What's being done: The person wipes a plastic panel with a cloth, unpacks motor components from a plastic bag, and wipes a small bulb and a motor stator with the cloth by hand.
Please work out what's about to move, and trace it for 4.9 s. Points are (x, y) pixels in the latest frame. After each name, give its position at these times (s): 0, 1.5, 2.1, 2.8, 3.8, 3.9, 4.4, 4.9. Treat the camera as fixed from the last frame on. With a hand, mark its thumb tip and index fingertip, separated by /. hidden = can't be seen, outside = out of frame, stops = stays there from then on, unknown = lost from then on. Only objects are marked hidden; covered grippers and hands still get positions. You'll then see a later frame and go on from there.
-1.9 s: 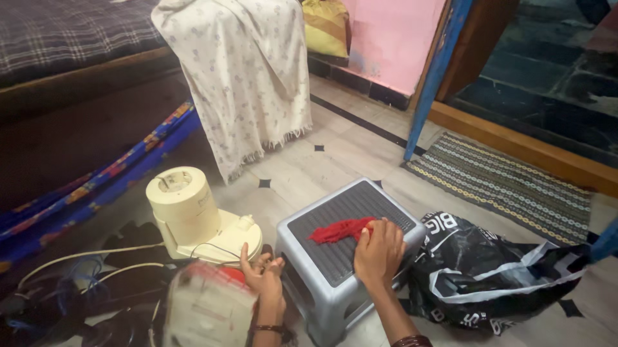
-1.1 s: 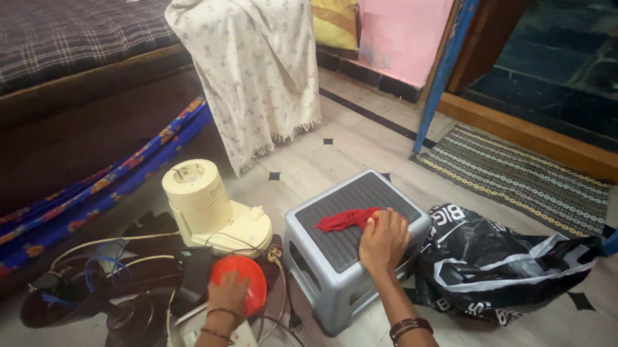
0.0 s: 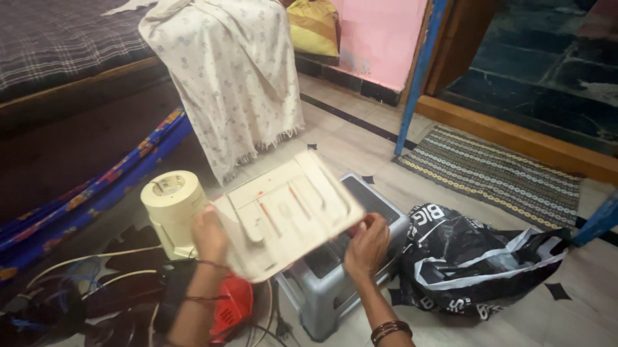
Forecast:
cream and red plastic panel: (286, 214) (324, 183) (324, 190) (332, 184) (325, 188) (323, 190) (319, 191) (318, 194)
red cloth: (355, 228) (296, 199) (341, 218) (326, 183) (313, 168) (323, 169) (338, 171) (328, 154)
left hand: (215, 208)/(219, 208) (286, 217)/(279, 223) (284, 221)/(278, 219) (295, 213)/(282, 216) (294, 213)/(285, 213) stops
right hand: (360, 225)/(367, 217) (296, 217)/(288, 205) (340, 240)/(340, 236) (302, 202)/(298, 185) (305, 186)/(308, 166) (318, 185)/(321, 164) (336, 187)/(338, 171) (345, 168)/(333, 150)

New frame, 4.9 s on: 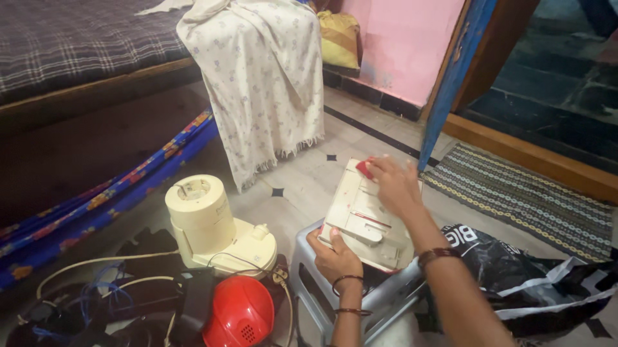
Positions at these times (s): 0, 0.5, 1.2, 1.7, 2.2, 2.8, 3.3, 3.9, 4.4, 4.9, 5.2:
cream and red plastic panel: (369, 214) (373, 213) (377, 211) (375, 209) (381, 216) (358, 212) (319, 201) (243, 274) (239, 291) (263, 276) (263, 276)
red cloth: (365, 169) (409, 189) (355, 225) (338, 240) (379, 233) (423, 223) (414, 221) (411, 220) (409, 219) (409, 220) (414, 215)
left hand: (333, 229)/(322, 229) (333, 228)/(321, 230) (328, 233)/(320, 229) (322, 230)/(317, 232) (327, 230)/(324, 232) (312, 239)/(310, 240) (277, 221)/(269, 221) (270, 288)/(272, 286) (271, 330)/(263, 319) (339, 268)/(326, 257) (412, 249)/(395, 218)
right hand: (383, 185)/(371, 165) (404, 201)/(411, 196) (365, 242)/(362, 228) (376, 264)/(367, 252) (414, 236)/(407, 230) (420, 229)/(418, 226) (415, 226)/(414, 223) (409, 225)/(410, 221) (407, 224)/(408, 219) (408, 224)/(409, 220) (406, 218)/(403, 220)

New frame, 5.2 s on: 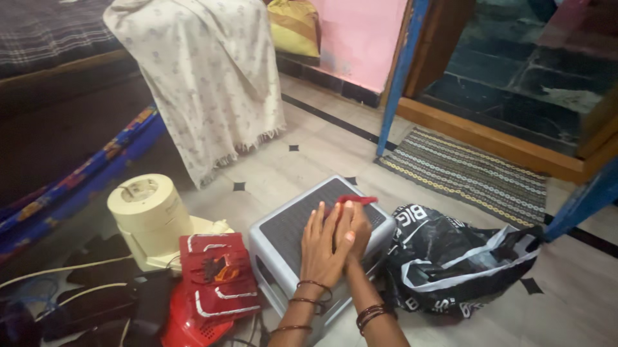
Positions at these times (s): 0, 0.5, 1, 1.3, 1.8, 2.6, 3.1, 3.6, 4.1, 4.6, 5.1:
red cloth: (355, 200) (332, 202) (332, 202) (332, 202) (332, 202) (331, 199) (303, 213) (302, 211) (306, 206) stops
black plastic bag: (459, 261) (459, 261) (453, 256) (459, 248) (452, 249) (442, 246) (442, 246) (442, 246) (442, 246) (445, 258) (450, 267)
copper-wound motor stator: hidden hidden hidden hidden hidden (459, 258) (416, 222) (330, 203) (322, 205) (327, 204) (332, 203)
left hand: (349, 234)/(334, 205) (354, 235)/(342, 214) (358, 238)/(344, 218) (357, 237)/(344, 219) (355, 237)/(343, 218) (349, 235)/(336, 221) (296, 227)/(290, 225) (302, 223)/(294, 223) (324, 223)/(301, 206) (329, 222)/(305, 206) (334, 220)/(311, 204)
right hand: (348, 204)/(347, 206) (359, 211)/(356, 205) (462, 273)/(461, 267) (450, 226)/(442, 200) (429, 260)/(433, 250) (451, 256)/(453, 252) (426, 226)/(418, 214) (329, 227)/(330, 208) (432, 269)/(424, 276) (418, 231)/(420, 235) (420, 256)/(425, 254)

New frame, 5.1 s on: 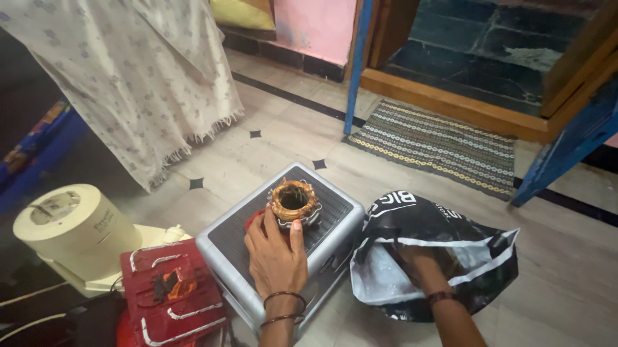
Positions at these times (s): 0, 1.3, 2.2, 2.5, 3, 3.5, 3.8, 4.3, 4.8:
copper-wound motor stator: (294, 203) (285, 206) (280, 208) (281, 209) (286, 207) (284, 209) (285, 215) stops
pink-handled pliers: hidden (421, 266) (301, 187) (322, 210) stops
small bluish bulb: hidden hidden hidden hidden hidden hidden (378, 258) (279, 203) (286, 205)
left hand: (297, 224)/(268, 207) (291, 223)/(263, 207) (285, 221)/(251, 204) (291, 221)/(259, 203) (289, 222)/(260, 204) (284, 222)/(257, 205) (259, 228)/(244, 218) stops
right hand: (400, 240)/(404, 237) (442, 269)/(431, 267) (328, 193)/(328, 195) (376, 238)/(374, 246) (388, 283)/(382, 283) (411, 283)/(400, 273) (392, 272)/(368, 246) (286, 210)/(290, 181) (385, 254)/(377, 263)

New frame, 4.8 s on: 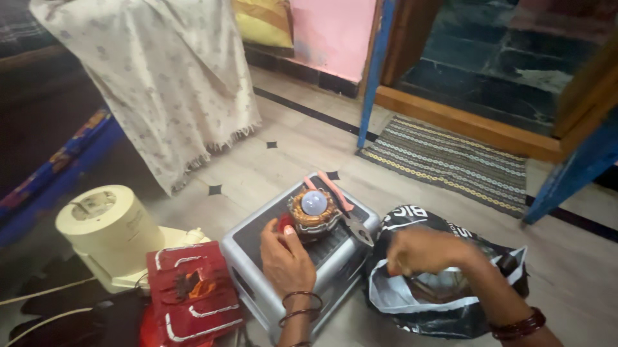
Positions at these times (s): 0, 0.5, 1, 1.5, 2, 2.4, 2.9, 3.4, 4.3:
red cloth: (284, 223) (284, 223) (284, 223) (284, 223) (284, 223) (289, 227) (300, 242) (274, 268) (246, 243)
black plastic bag: (446, 275) (442, 278) (436, 280) (437, 282) (435, 285) (448, 278) (464, 303) stops
small white and pink bulb: hidden hidden hidden hidden hidden hidden (392, 280) (312, 246) (259, 258)
left hand: (289, 228)/(275, 220) (291, 227)/(278, 222) (293, 228)/(280, 222) (294, 227)/(281, 222) (294, 227)/(281, 222) (294, 234)/(282, 225) (291, 251)/(295, 242) (273, 266)/(269, 254) (243, 229)/(245, 230)
right hand: (402, 259)/(394, 268) (396, 291)/(394, 280) (401, 304)/(394, 291) (392, 295)/(387, 281) (379, 299)/(377, 289) (399, 298)/(398, 291) (397, 281)/(380, 274) (317, 257)/(313, 240) (272, 263)/(270, 252)

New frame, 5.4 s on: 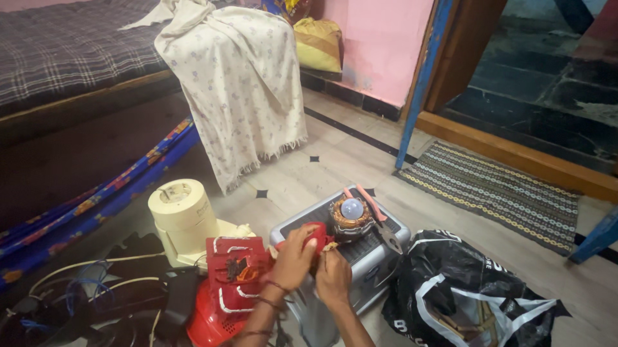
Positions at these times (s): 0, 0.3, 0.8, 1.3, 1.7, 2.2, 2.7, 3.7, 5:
red cloth: (314, 236) (324, 235) (309, 243) (310, 233) (301, 231) (303, 238) (318, 244) (306, 236) (300, 234)
left hand: (314, 241)/(316, 227) (314, 230)/(314, 235) (300, 241)/(301, 229) (314, 232)/(306, 231) (300, 227)/(300, 226) (294, 238)/(297, 225) (316, 218)/(316, 242) (297, 232)/(301, 228) (294, 232)/(299, 225)

